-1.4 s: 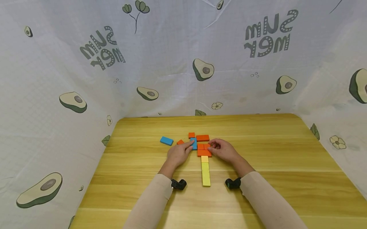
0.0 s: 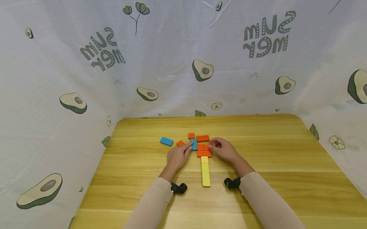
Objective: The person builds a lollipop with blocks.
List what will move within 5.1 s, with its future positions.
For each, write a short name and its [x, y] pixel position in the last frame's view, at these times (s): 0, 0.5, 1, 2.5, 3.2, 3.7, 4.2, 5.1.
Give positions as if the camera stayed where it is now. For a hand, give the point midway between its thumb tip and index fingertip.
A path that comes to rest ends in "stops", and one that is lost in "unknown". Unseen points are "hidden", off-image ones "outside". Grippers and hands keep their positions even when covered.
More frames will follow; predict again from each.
orange rectangular block: [203, 138] [202, 138] [211, 135] [213, 143] stops
left hand: [200, 145] [199, 146] [199, 146] [200, 146] [200, 146] [200, 146] [198, 145] [187, 145]
right hand: [216, 145] [214, 138] [221, 140] [222, 142] stops

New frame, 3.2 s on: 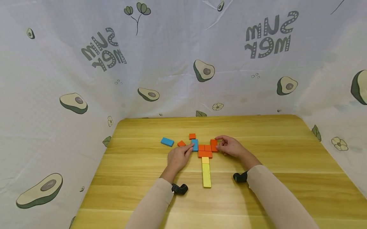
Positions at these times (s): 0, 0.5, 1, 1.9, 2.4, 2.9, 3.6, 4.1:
small orange square block: [181, 144] [181, 144] [181, 144] [182, 144] [188, 140] [200, 140] [205, 141] [208, 142]
left hand: [200, 147] [200, 147] [199, 146] [188, 146] [194, 142] [205, 141] [211, 141] [213, 141]

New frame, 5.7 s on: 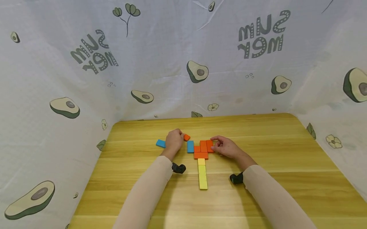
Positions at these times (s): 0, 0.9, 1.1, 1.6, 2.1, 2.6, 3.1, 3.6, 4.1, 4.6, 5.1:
small orange square block: [186, 137] [183, 136] [182, 136] [191, 135] [196, 139] [197, 143] stops
left hand: [191, 136] [188, 139] [188, 139] [196, 136] [202, 140] [203, 143] [203, 143] [202, 142] [199, 140] [176, 138] [164, 144]

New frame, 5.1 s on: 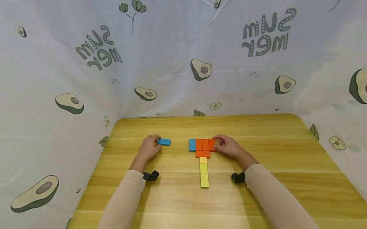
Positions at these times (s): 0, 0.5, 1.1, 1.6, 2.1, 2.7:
blue rectangular block: [164, 142] [165, 142] [179, 137] [198, 134] [202, 135] [202, 136]
left hand: [167, 142] [167, 145] [181, 140] [200, 135] [204, 134] [204, 135]

